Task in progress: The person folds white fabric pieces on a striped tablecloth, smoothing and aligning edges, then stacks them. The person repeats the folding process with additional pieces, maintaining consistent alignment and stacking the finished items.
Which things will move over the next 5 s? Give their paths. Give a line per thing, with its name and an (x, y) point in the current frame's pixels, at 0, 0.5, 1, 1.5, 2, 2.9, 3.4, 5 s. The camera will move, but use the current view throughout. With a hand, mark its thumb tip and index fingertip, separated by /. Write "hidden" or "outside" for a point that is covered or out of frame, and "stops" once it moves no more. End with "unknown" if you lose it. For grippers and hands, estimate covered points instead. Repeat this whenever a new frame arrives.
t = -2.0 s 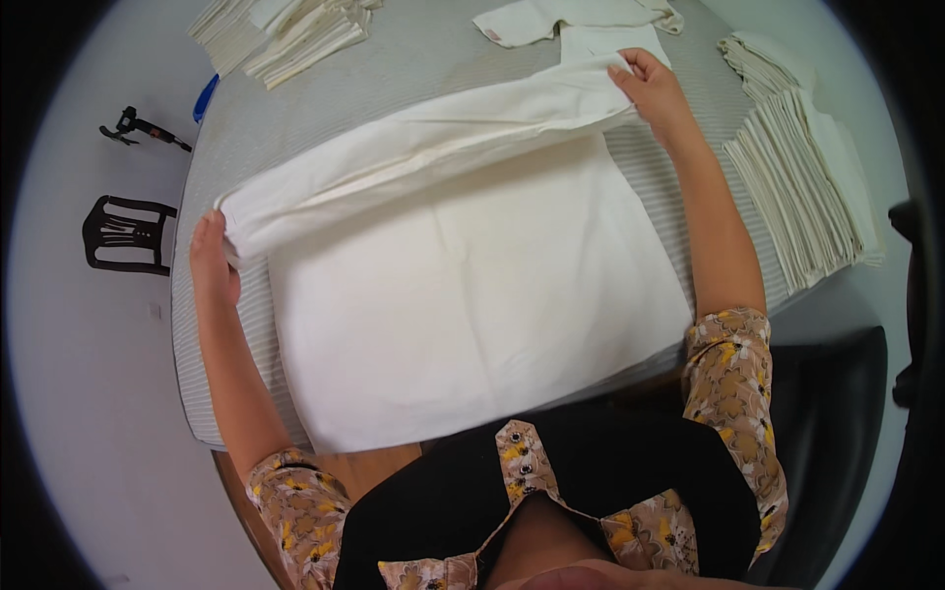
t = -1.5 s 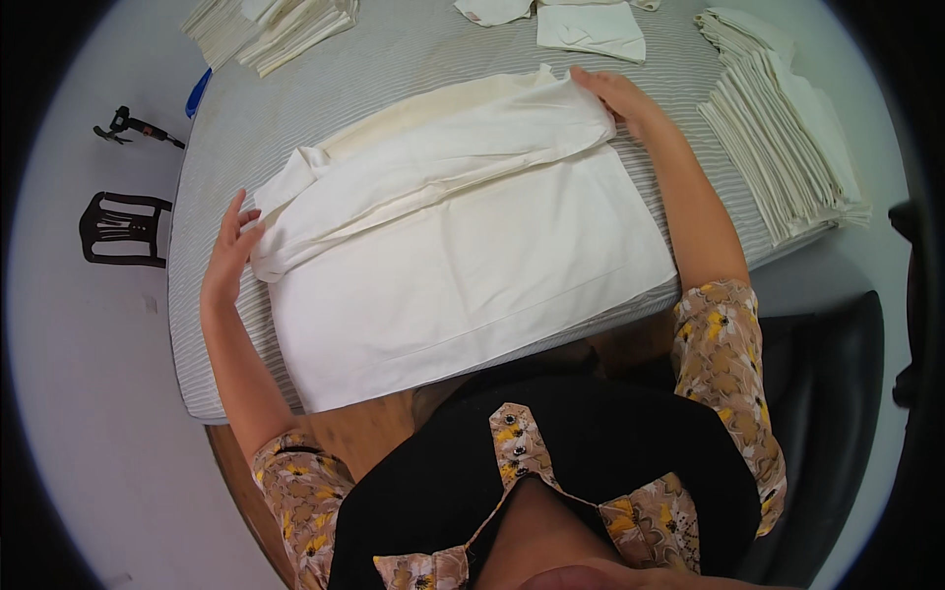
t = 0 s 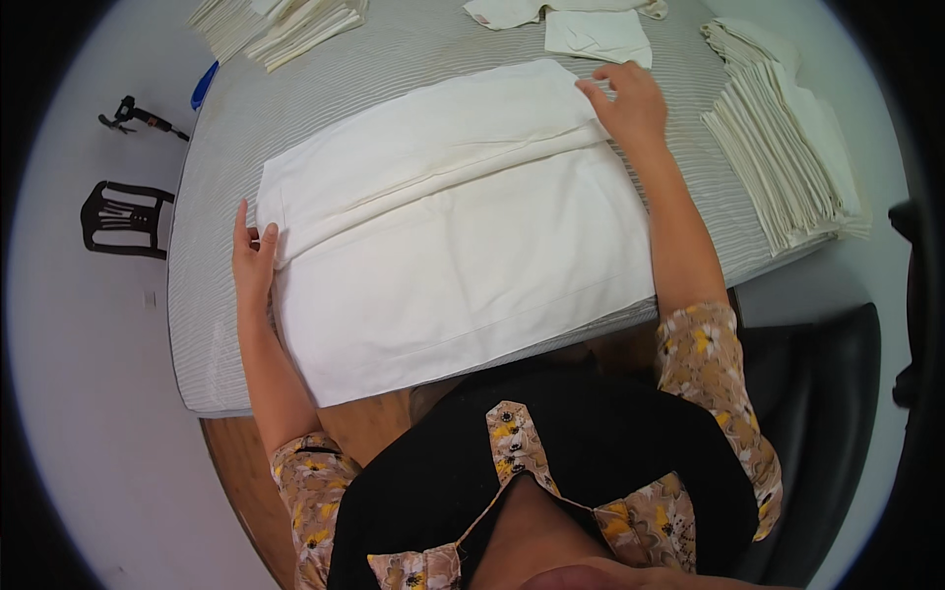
white fabric piece: (446, 218) (435, 214) (437, 215) (436, 219) (434, 227) (431, 232) (436, 230) (441, 226)
left hand: (274, 229)/(252, 206) (264, 253)/(255, 220) (260, 245)/(248, 218) (264, 253)/(254, 221) (263, 238)/(258, 216) (358, 241)/(357, 211) (384, 238)/(374, 205) (380, 217)/(398, 195)
right hand: (582, 79)/(596, 75) (526, 491)/(566, 455) (518, 492)/(535, 456) (363, 268)/(353, 234) (364, 286)/(349, 231) (401, 247)/(401, 199) (467, 194)/(471, 149) (573, 149)/(575, 119)

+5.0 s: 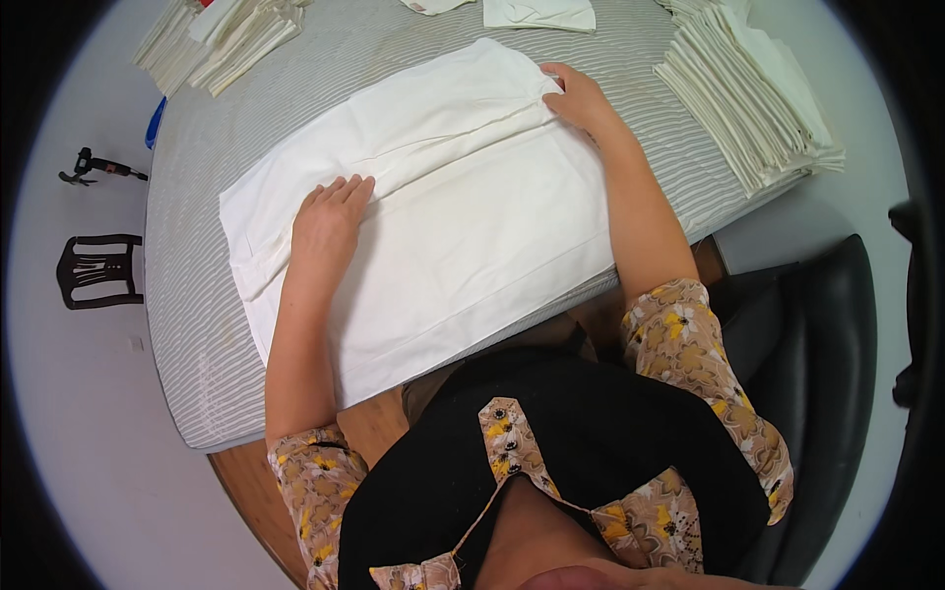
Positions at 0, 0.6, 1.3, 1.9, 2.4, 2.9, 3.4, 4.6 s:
white fabric piece: (416, 204) (415, 204) (407, 210) (424, 222) (411, 238) (387, 197) (381, 199) (383, 205)
left hand: (349, 208)/(364, 180) (400, 213)/(392, 177) (355, 203)/(354, 180) (246, 175)/(242, 173) (223, 192)/(213, 190) (119, 232)/(120, 234) (273, 359)/(270, 360) (286, 385)/(276, 366)
right hand: (545, 99)/(542, 68) (445, 184)/(428, 158) (420, 167)/(406, 144) (476, 50)/(489, 38) (467, 53)/(472, 42) (573, 2)/outside (605, 231)/(598, 225) (626, 226)/(614, 215)

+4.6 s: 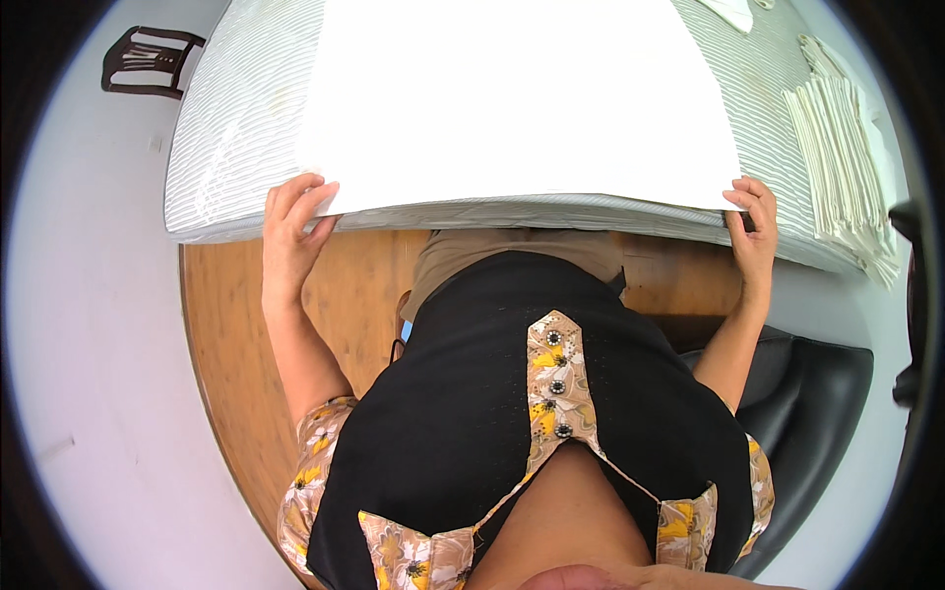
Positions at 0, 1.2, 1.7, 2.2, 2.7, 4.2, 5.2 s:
white fabric piece: (517, 81) (524, 83) (516, 102) (523, 102) (525, 98) (520, 129) (520, 123)
left hand: (328, 219)/(331, 188) (283, 95)/(286, 98) (342, 4)/(329, 3) (347, 7)/(343, 8) outside outside (331, 13)/(328, 13)
right hand: (732, 210)/(730, 194) (694, 59)/(695, 52) (660, 8)/(671, 24) (692, 4)/(689, 25) (684, 8)/(678, 13) (694, 25)/(690, 31) (682, 39)/(683, 47)

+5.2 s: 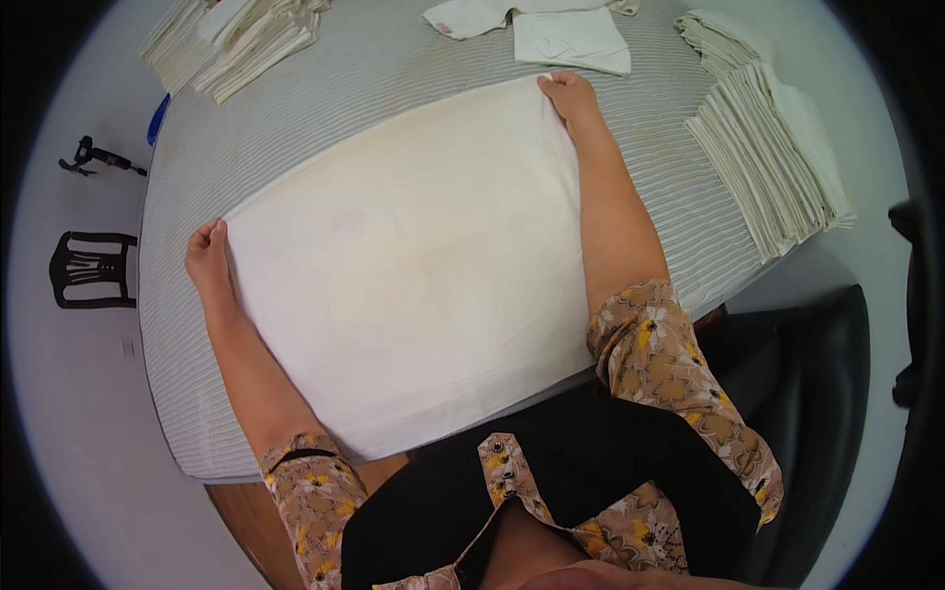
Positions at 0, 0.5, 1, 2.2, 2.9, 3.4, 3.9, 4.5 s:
white fabric piece: (421, 258) (415, 265) (423, 260) (399, 242) stops
left hand: (220, 221)/(218, 219) (224, 216)/(219, 218) (229, 208)/(214, 197) (290, 217)/(275, 194) (303, 175)/(297, 154) (353, 170)/(342, 142) (381, 170)/(370, 138) (362, 164)/(353, 135)
right hand: (535, 78)/(540, 82) (535, 78)/(548, 76) (534, 72)/(551, 57) (409, 176)/(400, 138) (383, 136)/(383, 108) (404, 119)/(408, 78) (472, 87)/(488, 56) (412, 211)/(396, 164)

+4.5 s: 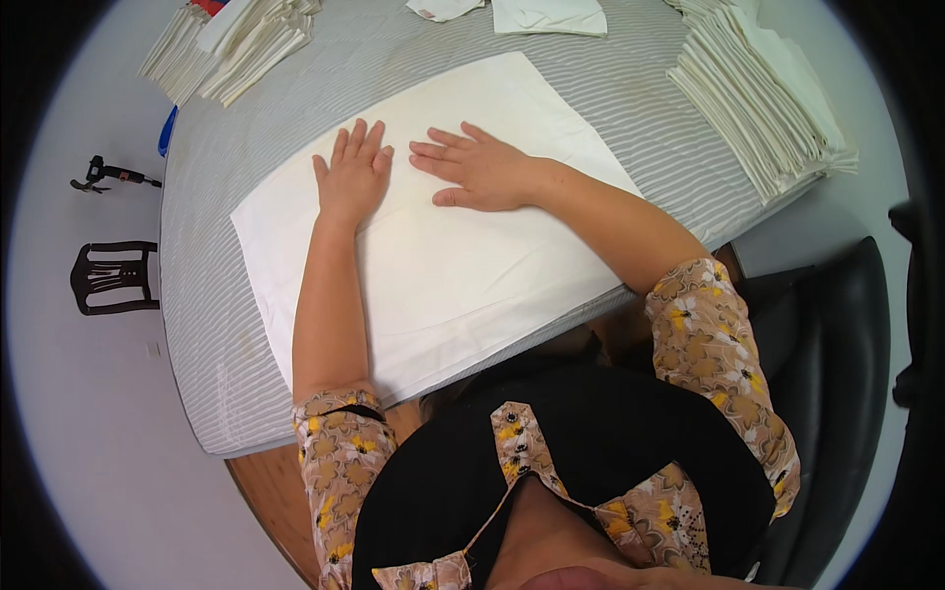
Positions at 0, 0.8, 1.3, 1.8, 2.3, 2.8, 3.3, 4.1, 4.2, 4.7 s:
white fabric piece: (425, 218) (425, 218) (425, 218) (452, 236) (446, 221) (444, 218) (449, 215) (404, 161) (402, 162) (431, 223)
left hand: (387, 152)/(376, 127) (278, 227)/(263, 208) (353, 363)/(328, 331) (350, 391)/(348, 367) (333, 391)/(340, 372) (317, 371)/(320, 336) (325, 332)/(336, 304) (256, 265)/(247, 246) (257, 267)/(243, 243) (275, 320)/(274, 294)
right hand: (437, 189)/(419, 149) (552, 112)/(554, 81) (630, 197)/(621, 161) (652, 223)/(639, 209) (650, 204)/(646, 201) (640, 196)/(619, 165) (607, 185)/(582, 161) (568, 99)/(556, 98) (562, 113)/(554, 106) (599, 159)/(594, 153)

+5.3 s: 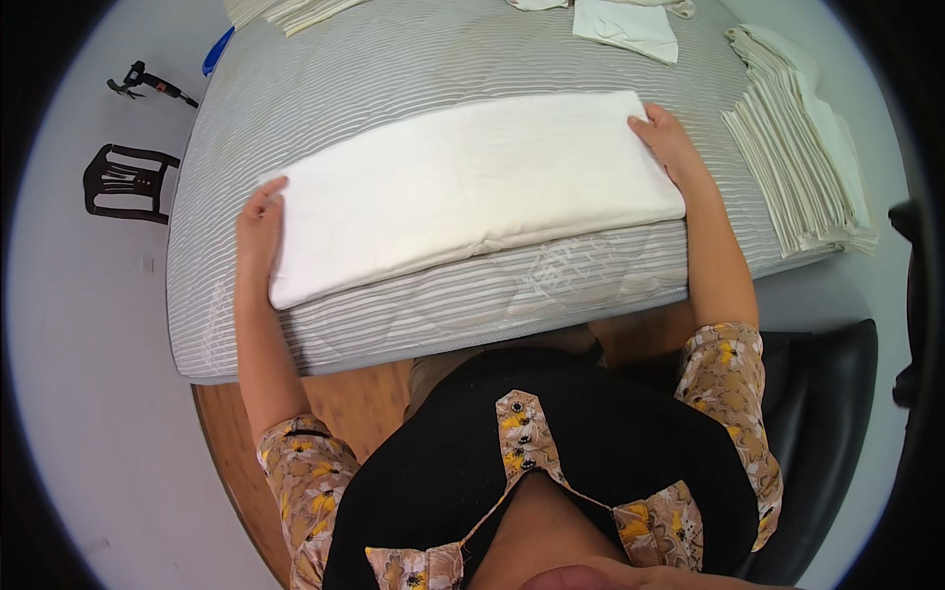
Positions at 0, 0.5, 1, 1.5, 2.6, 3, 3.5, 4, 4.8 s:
white fabric piece: (465, 184) (464, 193) (464, 198) (465, 195) (474, 189) (474, 189) (474, 189) (464, 192) (442, 195)
left hand: (279, 200)/(285, 184) (284, 205)/(290, 188) (285, 211)/(289, 191) (287, 214)/(289, 190) (437, 230)/(444, 192) (468, 244)/(468, 198) (452, 279)/(436, 228) (300, 276)/(278, 259) (290, 276)/(293, 261)
right hand: (629, 118)/(626, 114) (626, 126)/(624, 125) (629, 130)/(628, 129) (627, 137)/(636, 126) (573, 232)/(579, 189) (590, 223)/(600, 176) (600, 236)/(621, 195) (458, 254)/(453, 233) (465, 237)/(454, 215)

